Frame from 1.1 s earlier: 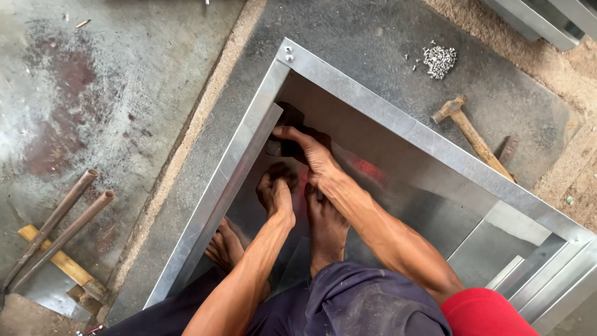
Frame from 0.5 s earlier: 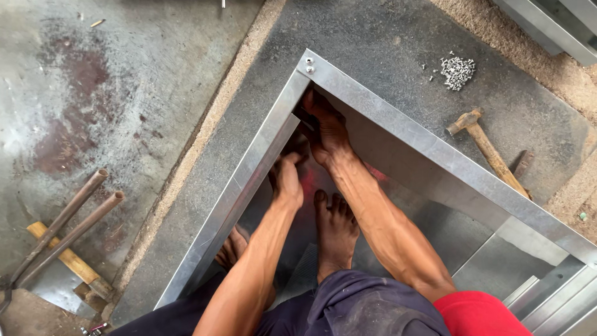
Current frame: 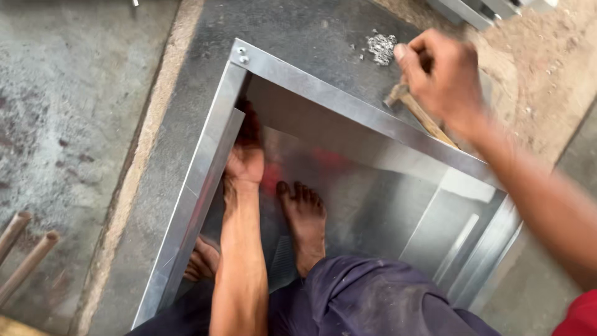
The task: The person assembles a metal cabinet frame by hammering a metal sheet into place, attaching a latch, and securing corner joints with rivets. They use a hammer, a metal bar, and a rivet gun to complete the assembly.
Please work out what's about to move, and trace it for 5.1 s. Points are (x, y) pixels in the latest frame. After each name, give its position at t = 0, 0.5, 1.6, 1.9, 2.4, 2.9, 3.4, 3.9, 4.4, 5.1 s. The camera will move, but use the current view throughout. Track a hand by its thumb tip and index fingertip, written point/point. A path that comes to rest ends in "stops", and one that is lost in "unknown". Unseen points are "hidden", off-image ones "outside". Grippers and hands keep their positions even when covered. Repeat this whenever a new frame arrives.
wooden-handled hammer: (420, 114) (407, 29) outside (350, 127) (339, 173) (339, 173) (339, 173) (339, 173) (339, 173) hidden
dark metal block: (247, 126) (262, 115) hidden hidden (265, 151) (249, 161) (249, 161) (249, 161) (249, 161) (253, 165)
left hand: (218, 131)/(225, 116) (238, 95)/(245, 87) (247, 108)/(257, 98) (244, 104)/(255, 91) (256, 149)/(245, 137) (259, 185)/(251, 170) (227, 134)/(217, 49) (230, 131)/(219, 55) (226, 134)/(223, 52) (229, 130)/(217, 47)
right hand: (382, 77)/(394, 74) (420, 110)/(419, 89) (375, 122)/(380, 143) (377, 169)/(377, 183) (300, 92)/(271, 89) (239, 82)/(235, 78) (247, 75)/(235, 75) (257, 86)/(249, 90) (259, 94)/(251, 88) (236, 128)/(242, 128)

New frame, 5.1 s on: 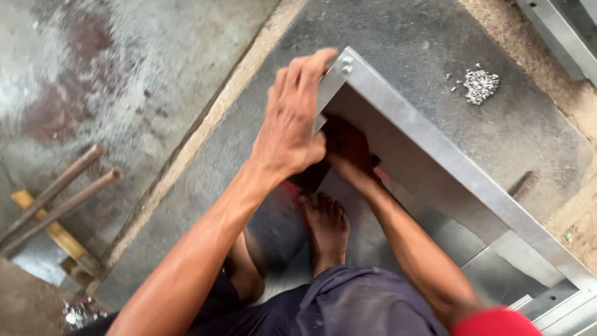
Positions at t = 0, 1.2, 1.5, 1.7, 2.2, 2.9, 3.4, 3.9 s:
wooden-handled hammer: hidden hidden hidden hidden (386, 195) (500, 197) outside (446, 38)
dark metal block: (314, 168) (339, 123) (335, 113) (340, 112) hidden hidden hidden (363, 127)
left hand: (308, 132)/(330, 54) (311, 116)/(314, 55) (311, 117)/(311, 56) (345, 179)/(351, 169) (299, 107)/(309, 92) (324, 106)/(331, 102) (326, 103)/(334, 98) (352, 124)/(358, 115)
right hand: (306, 125)/(311, 126) (330, 88)/(326, 68) (342, 70)/(333, 53) (344, 90)/(338, 67) (397, 211)/(413, 189) (459, 177)/(455, 180) (453, 171)/(451, 184) (540, 43)/(514, 5)

